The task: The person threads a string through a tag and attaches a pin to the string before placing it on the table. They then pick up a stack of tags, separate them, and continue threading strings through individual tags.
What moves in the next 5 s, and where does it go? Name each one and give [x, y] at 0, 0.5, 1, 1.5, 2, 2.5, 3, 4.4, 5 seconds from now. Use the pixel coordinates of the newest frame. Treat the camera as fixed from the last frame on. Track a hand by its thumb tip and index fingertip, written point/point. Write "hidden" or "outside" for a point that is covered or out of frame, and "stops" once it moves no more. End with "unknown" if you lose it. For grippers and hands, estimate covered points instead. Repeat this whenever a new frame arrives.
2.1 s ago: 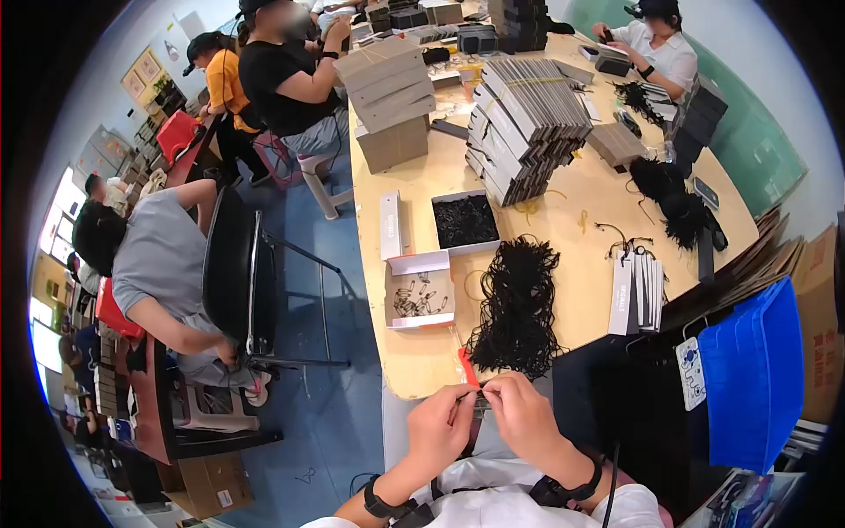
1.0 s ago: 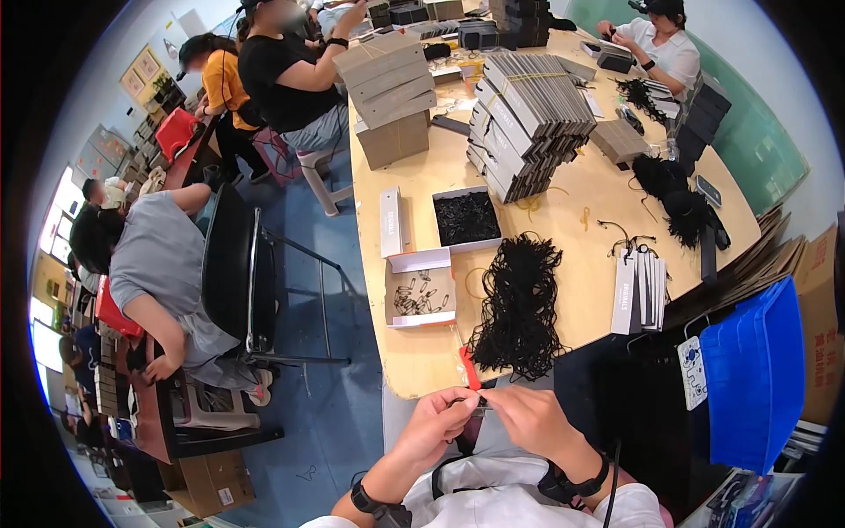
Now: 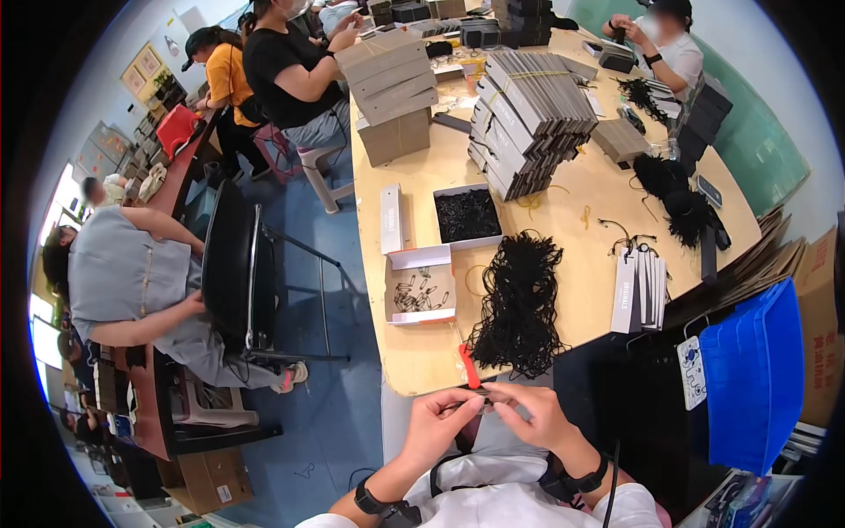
black string with pin: [487, 400] [495, 404] [492, 419] [487, 422] [490, 439] [518, 421] [500, 405] [498, 421] [505, 439]
left hand: [477, 402]/[481, 398] [475, 401]/[466, 391] [453, 421]/[459, 411] [445, 418]/[444, 422] [438, 437]/[441, 441] [470, 413]/[470, 418] [469, 412]/[477, 404] [486, 422]/[479, 418] [482, 433]/[477, 430]
right hand: [495, 407]/[490, 388] [501, 407]/[500, 400] [511, 423]/[506, 414] [528, 431]/[526, 424] [527, 440]/[526, 438] [550, 424]/[551, 425] [511, 406]/[513, 405] [508, 428]/[505, 427] [529, 438]/[525, 435]

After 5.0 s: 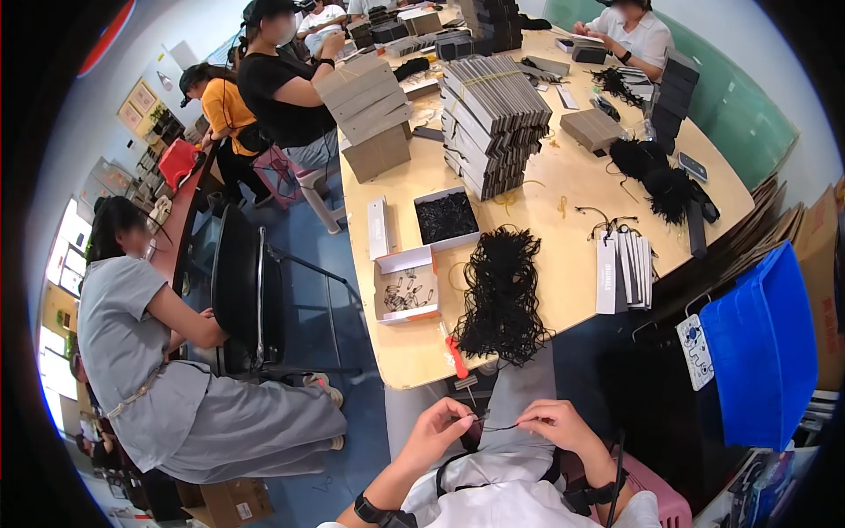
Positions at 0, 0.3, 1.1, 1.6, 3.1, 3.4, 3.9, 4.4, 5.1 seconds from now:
black string with pin: [496, 426] [491, 423] [500, 426] [523, 404] hidden hidden hidden hidden hidden
gray paper hang tag: hidden hidden [508, 429] [522, 394] [592, 275] stops
black string: hidden hidden hidden hidden hidden hidden hidden [541, 267] [470, 319]
left hand: [471, 420]/[466, 417] [482, 435]/[480, 430] [513, 417]/[507, 406] [457, 340]/[452, 340] [401, 281]/[400, 275] [407, 273]/[399, 271] [406, 278]/[403, 274] [402, 285]/[399, 280] [392, 290]/[396, 280]
right hand: [522, 425]/[518, 422] [501, 432]/[503, 424] [487, 433]/[484, 416] [518, 409]/[524, 393] [474, 306]/[473, 288] [482, 299]/[483, 294] [493, 296]/[493, 293] [551, 271]/[553, 263] [462, 318]/[463, 312]

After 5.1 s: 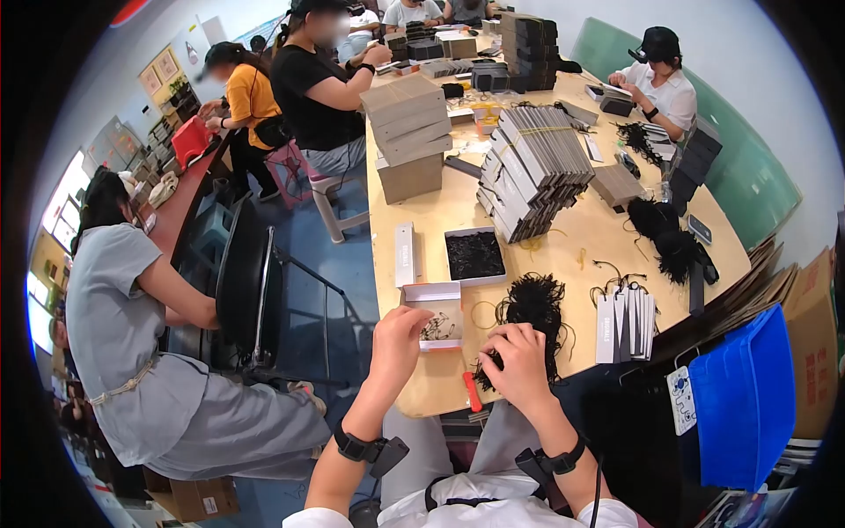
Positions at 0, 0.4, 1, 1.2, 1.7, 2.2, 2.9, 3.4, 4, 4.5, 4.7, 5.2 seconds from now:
black string: [494, 358] [522, 376] [480, 366] [476, 369] [480, 382] [472, 350] [506, 405] [505, 434] stops
small metal safety pin: [433, 317] [452, 342] [468, 370] [470, 373] [476, 379] [410, 361] [501, 417] [506, 442] hidden hidden hidden hidden
left hand: [422, 321]/[427, 313] [445, 345]/[442, 334] [467, 381]/[459, 377] [469, 385]/[462, 378] [476, 386]/[474, 378] [399, 359]/[400, 361] [489, 409]/[490, 408] [501, 436]/[501, 433] [485, 428]/[487, 422] [493, 431]/[493, 426] [492, 429]/[491, 423] [499, 424]/[497, 422]
right hand: [486, 356]/[488, 351] [530, 373]/[526, 368] [482, 373]/[482, 360] [480, 372]/[481, 363] [485, 374]/[488, 378] [560, 339]/[546, 338] [522, 368]/[525, 366] [515, 413]/[512, 401] [499, 429]/[502, 425] [498, 432]/[502, 421] [498, 432]/[502, 423] [497, 422]/[506, 416]

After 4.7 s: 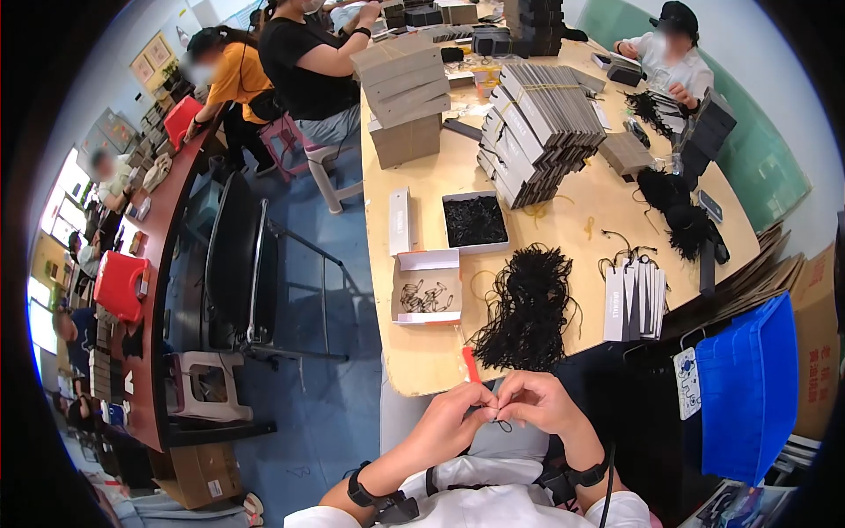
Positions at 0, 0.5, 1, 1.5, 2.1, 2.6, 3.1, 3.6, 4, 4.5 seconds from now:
black string: [503, 424] [505, 421] [511, 387] [500, 419] [501, 449] [504, 422] [492, 416] [484, 414] [479, 427] [473, 417]
left hand: [492, 413]/[492, 406] [500, 408]/[498, 406] [498, 393]/[506, 378] [485, 423]/[493, 412] [493, 451]/[494, 450] [493, 419]/[494, 420] [481, 421]/[473, 419] [475, 415]/[478, 413] [476, 428]/[480, 426] [472, 424]/[475, 417]
right hand: [499, 416]/[503, 407] [497, 406]/[508, 400] [521, 373]/[527, 374] [511, 412]/[517, 409] [503, 439]/[508, 435] [512, 426]/[517, 420] [498, 410]/[501, 407] [488, 412]/[491, 410] [487, 421]/[487, 417] [481, 422]/[488, 414]

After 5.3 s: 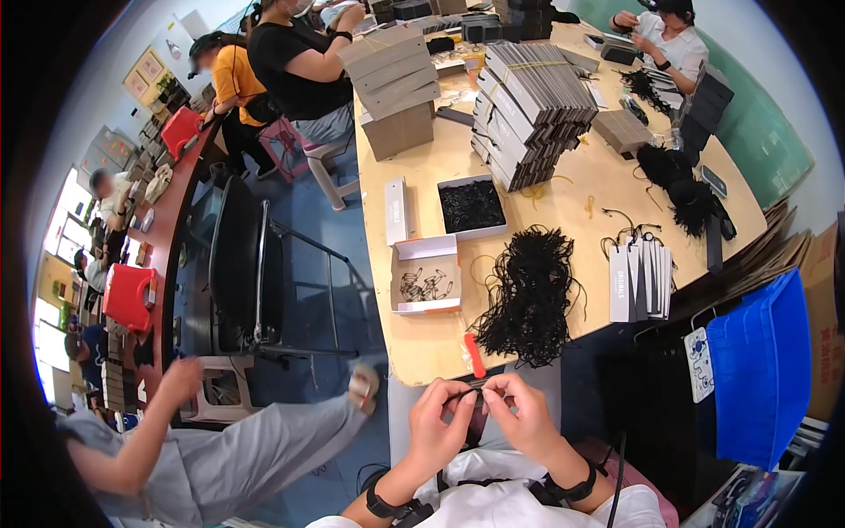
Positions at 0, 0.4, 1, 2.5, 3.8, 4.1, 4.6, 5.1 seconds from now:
black string: [477, 389] [483, 396] [481, 397] [489, 401] [502, 411] stops
left hand: [472, 394]/[467, 392] [472, 397]/[472, 392] [477, 397]/[480, 397] [484, 400]/[483, 404] [493, 409]/[496, 410] stops
right hand: [487, 394]/[487, 388] [490, 396]/[491, 393] [490, 401]/[489, 393] [501, 403]/[500, 398] [510, 412]/[509, 407] [514, 412]/[513, 408] [512, 411]/[511, 408] [506, 412]/[509, 400]

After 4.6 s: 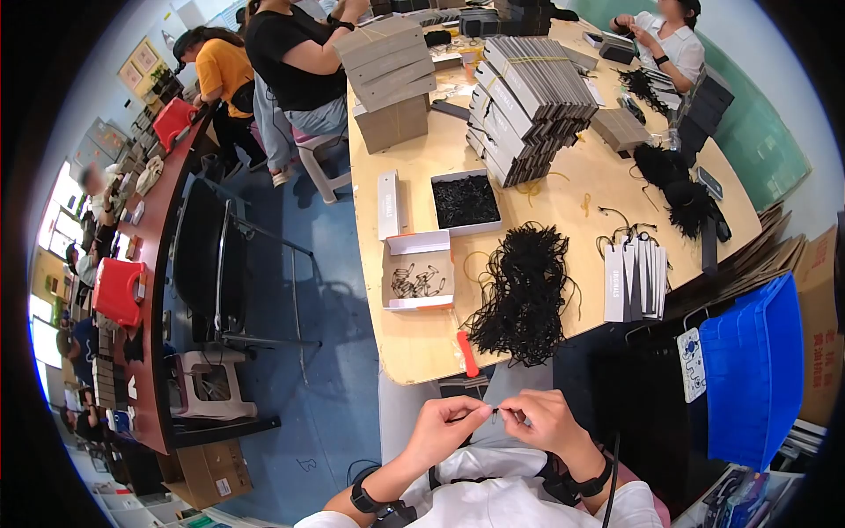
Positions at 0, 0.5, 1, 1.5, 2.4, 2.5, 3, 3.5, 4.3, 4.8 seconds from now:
black string: [498, 411] [495, 407] [492, 415] [503, 423] [496, 389] [495, 391] [493, 393] [490, 404] [502, 412] [512, 431]
left hand: [485, 413]/[488, 413] [480, 412]/[485, 412] [481, 414]/[477, 404] [473, 417]/[478, 411] [463, 395]/[471, 390] [466, 397]/[473, 391] [470, 392]/[467, 388] [471, 410]/[472, 407] [480, 418]/[473, 415] [506, 450]/[507, 445]
right hand: [505, 411]/[505, 408] [499, 412]/[502, 400] [498, 418]/[503, 413] [522, 433]/[519, 425] [513, 386]/[514, 386] [510, 389]/[511, 389] [508, 392]/[508, 393] [507, 398]/[507, 398] [521, 414]/[515, 412] [516, 435]/[522, 428]

